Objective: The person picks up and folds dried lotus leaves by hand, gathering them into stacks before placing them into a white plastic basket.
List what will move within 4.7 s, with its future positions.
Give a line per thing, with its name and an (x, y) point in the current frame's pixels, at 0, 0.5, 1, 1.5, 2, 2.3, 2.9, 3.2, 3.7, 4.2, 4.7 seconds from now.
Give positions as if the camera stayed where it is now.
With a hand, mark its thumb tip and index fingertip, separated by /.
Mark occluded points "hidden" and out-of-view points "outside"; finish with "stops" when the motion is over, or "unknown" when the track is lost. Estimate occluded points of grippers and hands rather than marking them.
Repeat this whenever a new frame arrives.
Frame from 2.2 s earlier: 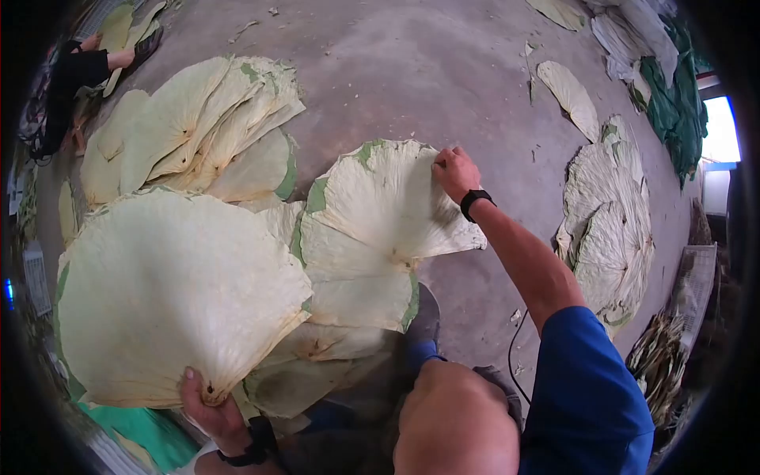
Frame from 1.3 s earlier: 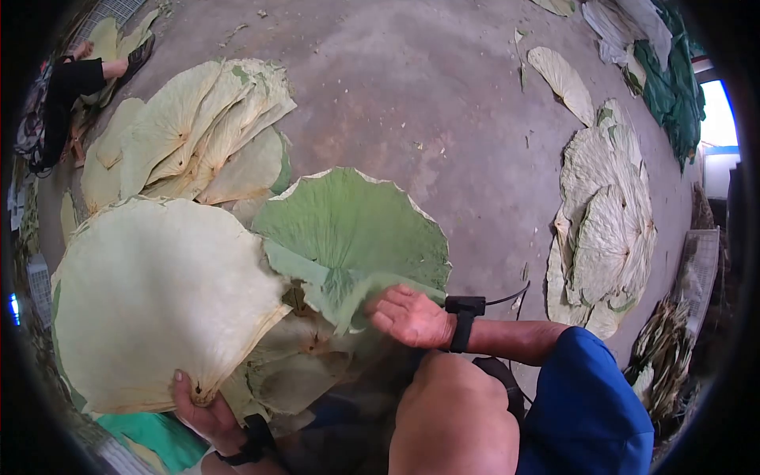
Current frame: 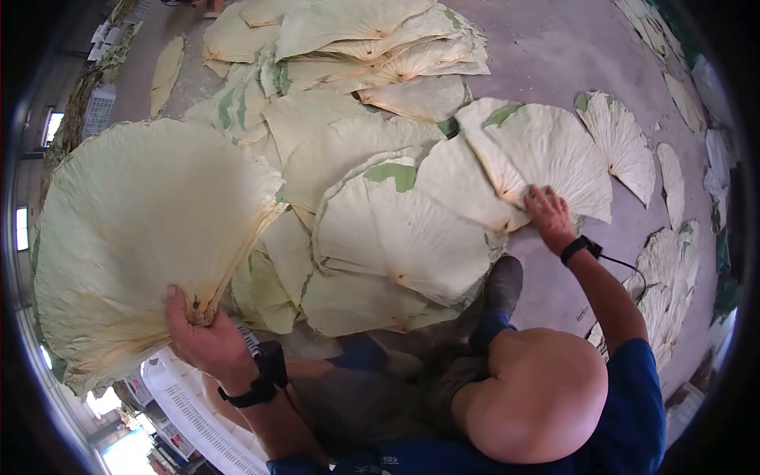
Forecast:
stack of folded dried lotus leaves: (152, 243) (175, 220) (170, 222) (152, 254) (157, 245) (174, 226) (168, 222) (153, 247) (127, 289) (136, 280) (167, 247)
pale fan-shaped lotus leaf: (552, 157) (591, 91) stops
pale fan-shaped lotus leaf: (487, 145) (564, 94) stops
pale fan-shaped lotus leaf: (461, 186) (544, 72) stops
folded lotus leaf with green patch: (416, 228) (429, 217) (573, 165) (609, 224) stops
pale fan-shaped lotus leaf: hidden hidden (462, 171) (500, 158) (616, 169) stops
large pale folded lotus leaf: hidden hidden (348, 167) (348, 167) (348, 167) (348, 167) (425, 59) outside (321, 39) (321, 39) hidden
large pale folded lotus leaf: (303, 121) (303, 121) (303, 121) (303, 121) (303, 121) (303, 121) (303, 121) (303, 121) (322, 140) (326, 114) (322, 10)
left hand: (194, 293)/(173, 283) (181, 281)/(186, 269) (179, 280)/(184, 270) (171, 304)/(170, 297) (185, 300)/(177, 291) (203, 289)/(191, 279) (200, 289)/(199, 283) (175, 308)/(182, 298) (144, 335)/(151, 327) (155, 330)/(157, 319) (179, 306)/(179, 297)
right hand: (543, 219)/(527, 197) (407, 275)/(389, 255) (547, 210)/(534, 189) (456, 244)/(443, 216) (526, 202)/(512, 179) (484, 221)/(476, 209) (510, 61)/(501, 66) (406, 1)/outside (304, 228)/(300, 187) (337, 83)/(329, 72) (366, 21)/(340, 15)

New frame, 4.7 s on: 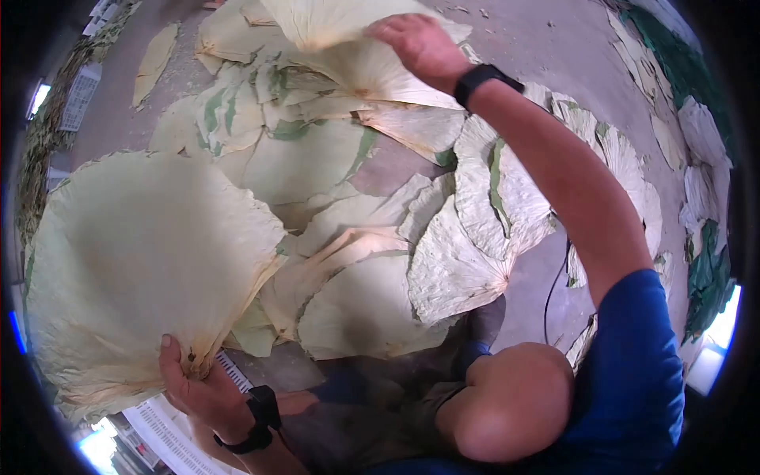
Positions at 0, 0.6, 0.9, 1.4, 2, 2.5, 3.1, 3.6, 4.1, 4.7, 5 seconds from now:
stack of folded dried lotus leaves: (148, 273) (266, 213) (313, 229) (348, 208) (297, 191) (362, 195) (388, 197) (385, 213) (404, 225) (405, 244) (322, 224)
folded lotus leaf with green rim: (522, 196) (553, 169) (578, 206) (580, 198) (537, 284) (557, 281) (557, 281) (557, 281) (557, 281) (557, 281) (497, 280)
large folded lotus leaf with dark spots: (475, 184) (475, 184) (475, 184) (475, 184) (475, 184) (510, 168) (547, 146) (389, 206) (401, 206) (384, 229) (292, 204)
large pale folded lotus leaf: (338, 18) (387, 34) stops
left hand: (165, 344)/(164, 332) (257, 299)/(259, 291) (320, 344)/(299, 327) (324, 311)/(321, 294) (310, 306)/(293, 285) (359, 307)/(351, 290) (378, 294)/(369, 283) (375, 302)/(366, 273) (378, 300)/(385, 270) (372, 303)/(375, 301) (314, 307)/(308, 293)
right hand: (395, 41)/(368, 29) (507, 251)/(511, 224) (533, 259)/(540, 236) (566, 230)/(566, 210) (525, 247)/(527, 233) (552, 203)/(557, 199) (567, 222)/(575, 208) (449, 348)/(438, 335) (438, 336)/(434, 311) (426, 351)/(420, 315) (466, 317)/(463, 296)

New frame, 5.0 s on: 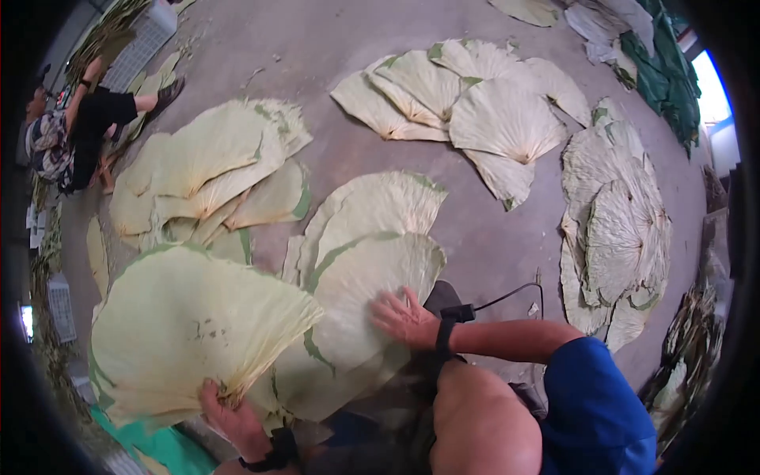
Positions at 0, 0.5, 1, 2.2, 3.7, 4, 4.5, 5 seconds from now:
stack of folded dried lotus leaves: (196, 332) (197, 331) (191, 336) (191, 332) (182, 341) (187, 314) (146, 353) (239, 465)
folded lotus leaf with green rim: (370, 291) (374, 273) (387, 112) hidden (457, 142) stops
smooth folded lotus leaf: hidden hidden hidden (384, 138) (201, 251) (205, 270) (249, 264) (294, 304)
left hand: (222, 386)/(213, 378) (216, 391)/(206, 382) (194, 391)/(196, 381) (197, 392)/(193, 380) (236, 387)/(222, 370) (241, 402)/(218, 377) (243, 429)/(214, 407) outside
right hand: (392, 329)/(374, 314) (406, 309)/(388, 296) (481, 160)/(466, 137) (438, 163)/(433, 160) (282, 383)/(246, 346) (286, 431)/(235, 406) (340, 381)/(321, 370) outside/(223, 447)

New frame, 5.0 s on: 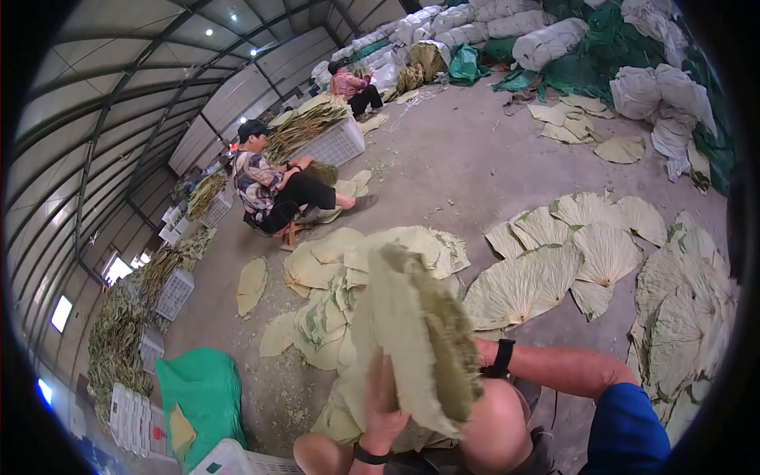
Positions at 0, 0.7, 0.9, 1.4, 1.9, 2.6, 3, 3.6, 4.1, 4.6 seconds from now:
stack of folded dried lotus leaves: (416, 338) (183, 443) outside outside outside hidden hidden hidden hidden hidden
wrinkled folded lotus leaf: (517, 287) (517, 287) (517, 287) (517, 287) (517, 287) (517, 287) (517, 287) (517, 287) (503, 291) (421, 323)
smooth folded lotus leaf: (436, 347) (463, 391) (463, 391) (463, 391) (463, 391) (479, 402) (479, 411) hidden hidden hidden
smooth pale folded lotus leaf: (428, 412) (428, 412) (428, 412) (428, 412) (428, 412) (428, 412) (422, 410) (411, 342) (373, 332) (364, 340)
left hand: (415, 391)/(391, 359) outside outside unknown
right hand: (426, 352)/(406, 339) (346, 391)/(337, 384) (344, 379)/(342, 372) (309, 398)/(311, 390) (313, 382)/(319, 373) (493, 378)/(489, 365) (452, 388)/(446, 385) (438, 359)/(426, 350) (518, 319)/(516, 308) (443, 349)/(441, 339)

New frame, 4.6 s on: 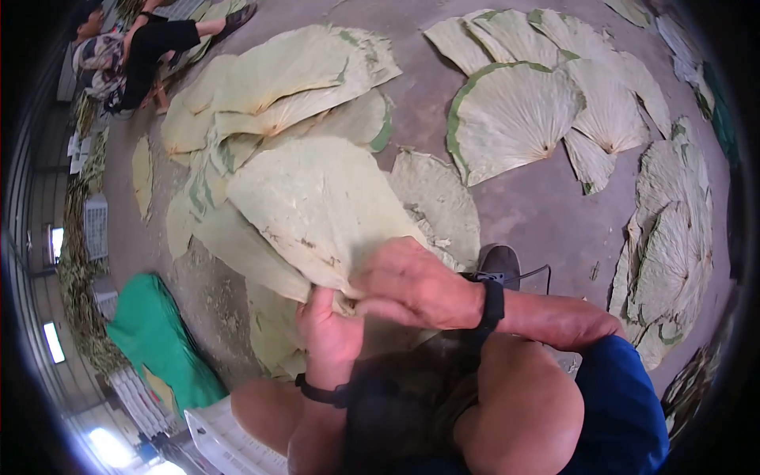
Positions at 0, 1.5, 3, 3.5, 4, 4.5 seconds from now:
folded lotus leaf with green patch: (590, 163) (590, 163) (590, 163) (590, 163) (590, 163) (564, 164)
pale fan-shaped lotus leaf: (613, 107) (613, 107) (580, 131) (509, 141) (439, 201) (423, 180)
folded lotus leaf with green rim: (513, 121) (517, 114) (483, 174) (449, 177) hidden hidden
smooth pale folded lotus leaf: (243, 247) (225, 231) hidden hidden hidden hidden
left hand: (322, 273)/(324, 251) (315, 273)/(303, 254) (370, 253)/(361, 234) (377, 253)/(366, 234) (372, 260)/(374, 248) (356, 250)/(348, 232)
right hand: (378, 297)/(371, 278) (538, 155)/(550, 146) (566, 187)/(569, 169) (482, 229)/(482, 213) (447, 233)/(441, 212) (540, 203)/(537, 198)

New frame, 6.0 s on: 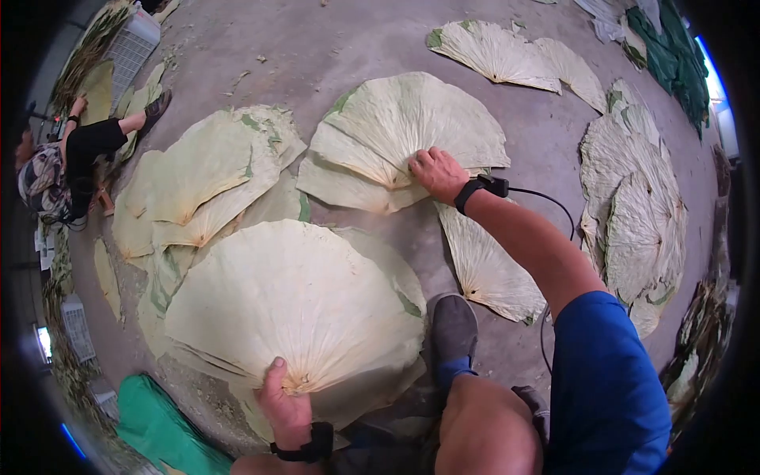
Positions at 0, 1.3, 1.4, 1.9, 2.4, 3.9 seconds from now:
pale fan-shaped lotus leaf: (418, 121) (271, 331) (282, 326) (284, 308) hidden hidden
pale fan-shaped lotus leaf: (356, 154) (356, 154) (356, 154) (386, 140) (230, 380) hidden
pale fan-shaped lotus leaf: (344, 185) (344, 185) (344, 185) (344, 185) (344, 185) (266, 335)
left hand: (278, 362)/(266, 344) (285, 370)/(286, 357) (284, 371)/(279, 354) (289, 364)/(278, 347) (269, 372)/(267, 352) (268, 376)/(274, 357)
right hand: (424, 174)/(417, 166) (324, 369)/(313, 358) (348, 274)/(342, 261) (386, 181)/(373, 161) (327, 388)/(294, 371) (320, 396)/(301, 384)

